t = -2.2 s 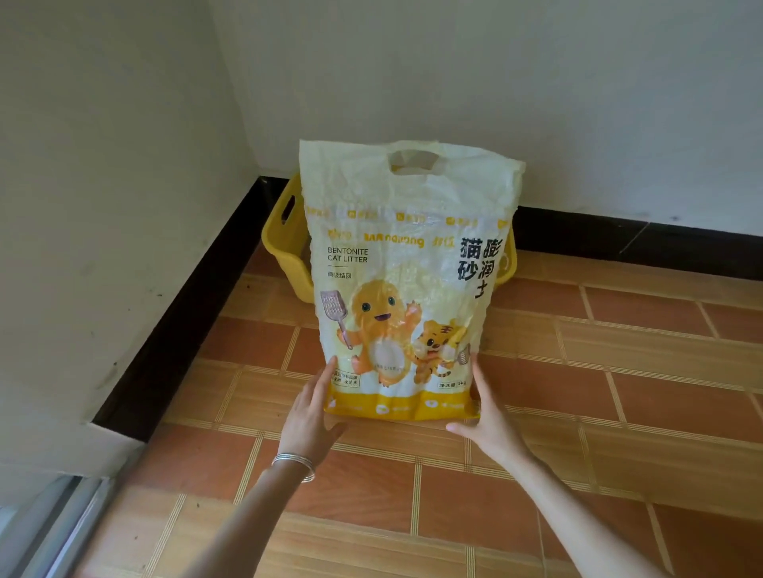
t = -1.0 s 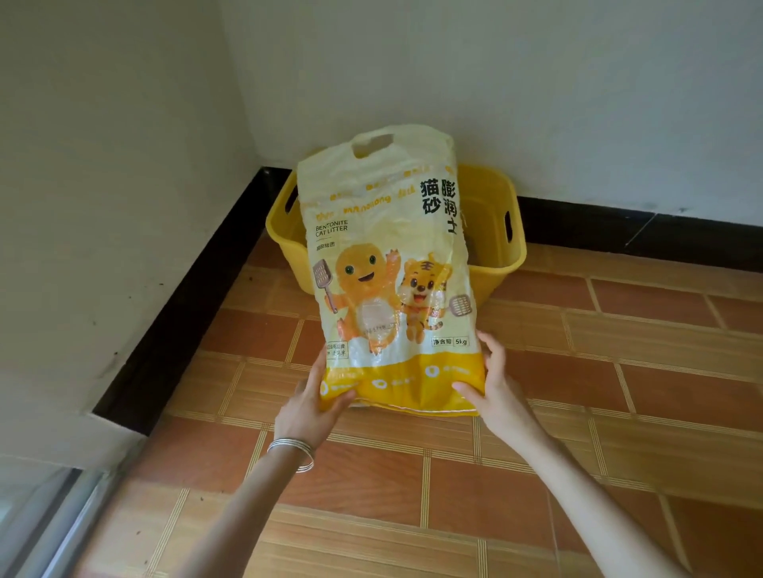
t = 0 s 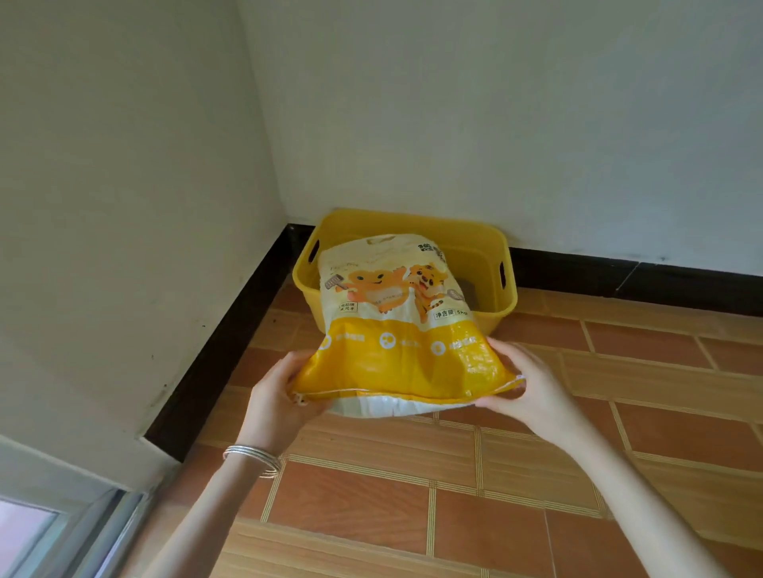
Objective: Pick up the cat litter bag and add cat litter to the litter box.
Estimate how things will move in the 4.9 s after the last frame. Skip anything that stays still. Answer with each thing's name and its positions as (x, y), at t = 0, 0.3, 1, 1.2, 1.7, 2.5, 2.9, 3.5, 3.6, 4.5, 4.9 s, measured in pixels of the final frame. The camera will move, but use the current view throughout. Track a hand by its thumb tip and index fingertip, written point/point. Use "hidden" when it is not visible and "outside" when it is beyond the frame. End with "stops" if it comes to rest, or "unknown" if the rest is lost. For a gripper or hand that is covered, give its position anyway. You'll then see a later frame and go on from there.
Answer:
white and yellow cat litter bag: (396, 328) (401, 293) (404, 269) (403, 255) (406, 165) (407, 194) (405, 197) (403, 182) (410, 194) (399, 330) (393, 340)
left hand: (331, 408)/(324, 359) (332, 350)/(329, 309) (326, 291)/(321, 248) (327, 274)/(322, 231) (336, 172)/(329, 141) (335, 179)/(330, 152) (335, 188)/(325, 151) (340, 141)/(331, 128) (338, 162)/(332, 151) (308, 407)/(302, 377) (316, 430)/(313, 412)
right hand: (471, 403)/(478, 334) (473, 345)/(480, 295) (481, 272)/(484, 227) (481, 252)/(488, 208) (481, 143)/(488, 119) (485, 148)/(496, 135) (491, 139)/(505, 125) (494, 123)/(507, 114) (493, 134)/(505, 122) (472, 429)/(487, 374) (456, 468)/(472, 399)

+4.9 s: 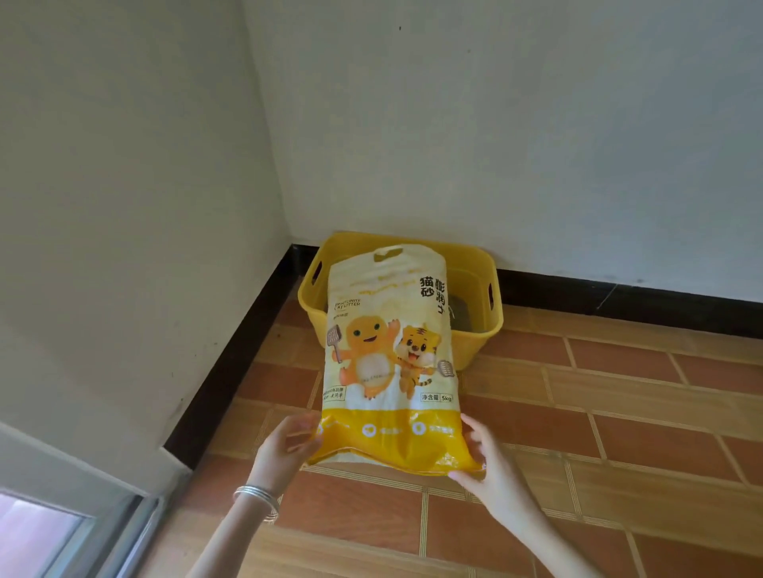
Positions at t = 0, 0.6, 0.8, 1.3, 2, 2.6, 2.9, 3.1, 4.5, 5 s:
white and yellow cat litter bag: (390, 360) (382, 377) (383, 370) (388, 344) (408, 264) hidden hidden hidden hidden hidden
left hand: (320, 441)/(318, 425) (342, 354)/(337, 335) (354, 317)/(343, 297) (362, 282)/(344, 264) (332, 237)/(319, 264) outside unknown
right hand: (445, 476)/(459, 414) (440, 363)/(458, 325) (440, 303)/(460, 278) (429, 275)/(448, 259) (490, 216)/(501, 274) unknown

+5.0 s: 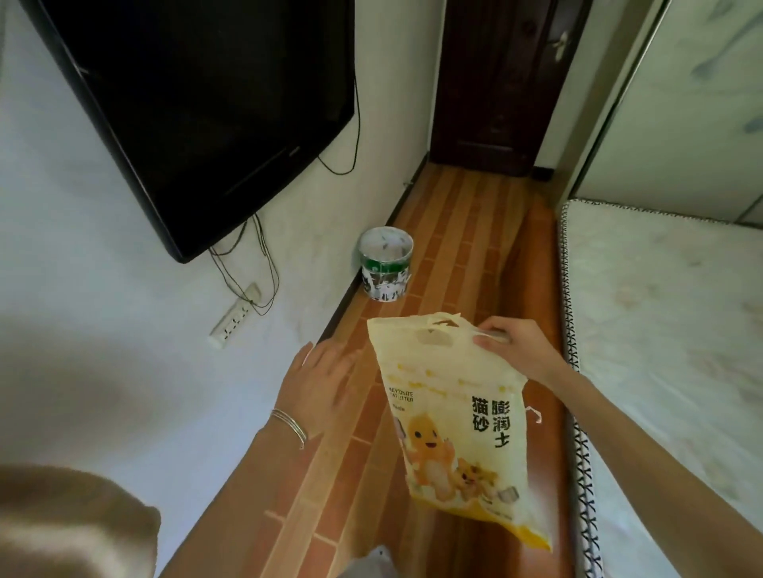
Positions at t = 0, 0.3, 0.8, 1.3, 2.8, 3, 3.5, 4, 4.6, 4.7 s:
white and yellow cat litter bag: (459, 423) (450, 344) (485, 309) (498, 231) (506, 151) (508, 142) (493, 130) (476, 118) (470, 110) (469, 110)
left hand: (346, 386)/(354, 356) (370, 310)/(374, 296) (416, 262)/(428, 237) (450, 193)/(453, 178) (474, 112)/(477, 100) (478, 102)/(478, 99) (467, 92)/(466, 91) (456, 93)/(457, 82) (471, 78)/(466, 77) (472, 82)/(466, 78)
right hand: (474, 338)/(476, 337) (480, 282)/(483, 284) (511, 220)/(512, 224) (526, 160)/(525, 163) (526, 85)/(525, 87) (524, 82)/(523, 85) (504, 72)/(504, 74) (490, 67)/(489, 68) (486, 59)/(484, 61) (484, 61)/(482, 63)

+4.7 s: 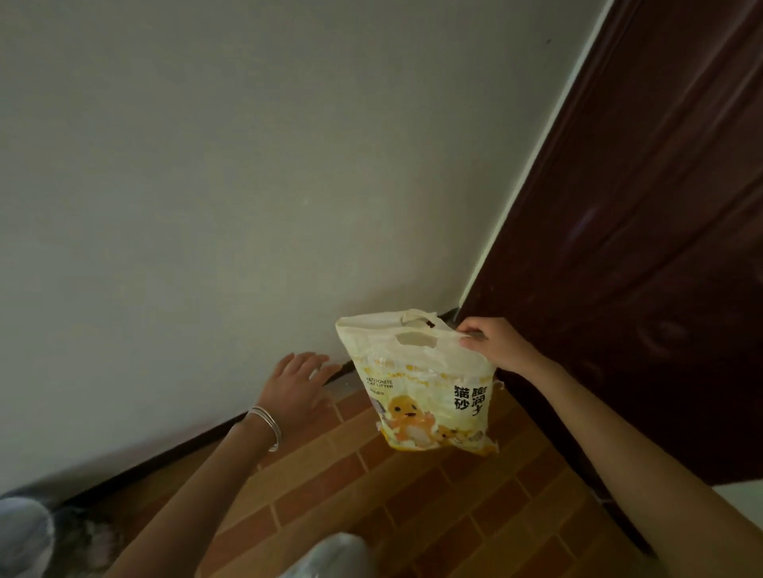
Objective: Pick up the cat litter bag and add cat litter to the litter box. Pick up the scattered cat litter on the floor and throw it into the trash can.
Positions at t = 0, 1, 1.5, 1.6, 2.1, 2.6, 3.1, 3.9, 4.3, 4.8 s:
white and yellow cat litter bag: (422, 383) (369, 360) (359, 377) (354, 375) (347, 378) (347, 378) (347, 378) (347, 378) (347, 378) hidden
left hand: (328, 406)/(333, 373) (336, 358)/(333, 334) (342, 386)/(338, 365) (342, 387)/(337, 368) (344, 380)/(337, 362) (356, 340)/(347, 319) (387, 312)/(364, 296) (265, 516)/(215, 503) outside outside
right hand: (460, 340)/(454, 340) (396, 294)/(394, 294) (382, 327)/(381, 326) (379, 328)/(379, 328) (377, 326)/(371, 310) (398, 295)/(390, 273) (414, 292)/(400, 260) (283, 416)/(240, 403) outside outside

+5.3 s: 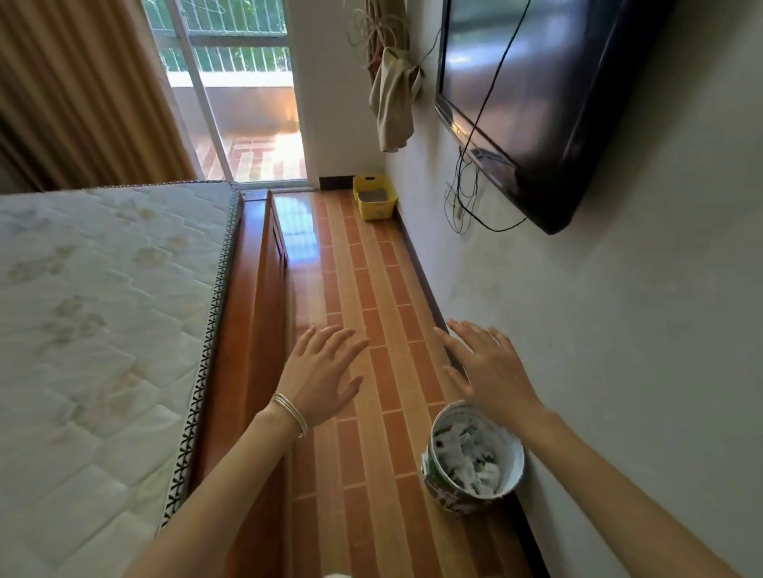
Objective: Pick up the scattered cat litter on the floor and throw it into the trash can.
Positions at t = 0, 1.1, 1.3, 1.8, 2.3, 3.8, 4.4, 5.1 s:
left hand: (360, 379)/(363, 347) (287, 211)/(291, 203) (290, 187)/(294, 180) (295, 153)/(298, 149) (290, 118)/(295, 117) (322, 104)/(328, 97) (300, 92)/(309, 90) (323, 90)/(331, 93)
right hand: (447, 372)/(441, 331) (339, 210)/(335, 187) (339, 188)/(335, 167) (335, 154)/(332, 139) (322, 125)/(320, 111) (342, 100)/(344, 94) (320, 91)/(327, 87) (333, 98)/(340, 95)

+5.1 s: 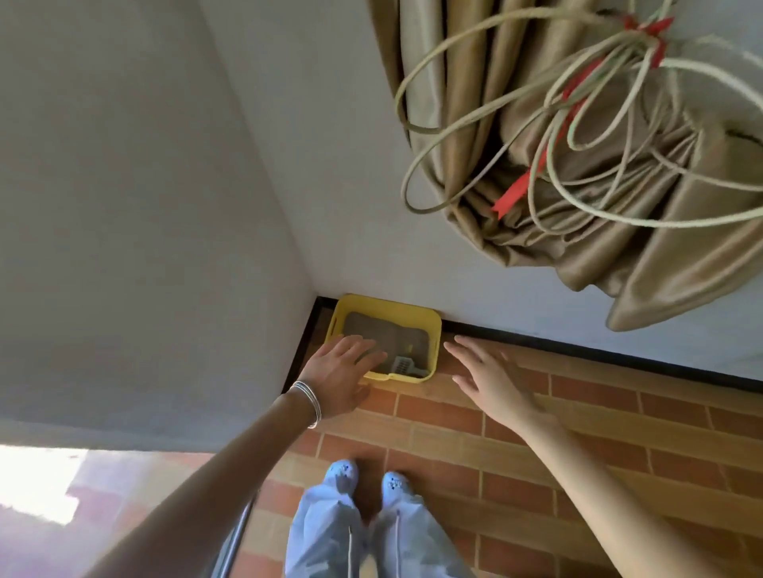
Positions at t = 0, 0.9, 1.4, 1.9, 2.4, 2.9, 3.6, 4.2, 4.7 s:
left hand: (367, 385)/(378, 358) (392, 398)/(405, 385) (398, 408)/(410, 397) (398, 396)/(403, 394) (395, 394)/(404, 394) (399, 394)/(408, 395) (402, 395)/(411, 393) (402, 395)/(411, 394) (412, 396)/(420, 395)
right hand: (455, 373)/(447, 341) (431, 397)/(431, 380) (429, 402)/(431, 387) (424, 398)/(427, 387) (422, 400)/(423, 397) (424, 397)/(425, 395) (425, 405)/(428, 394) (426, 401)/(426, 401) (417, 398)/(417, 396)

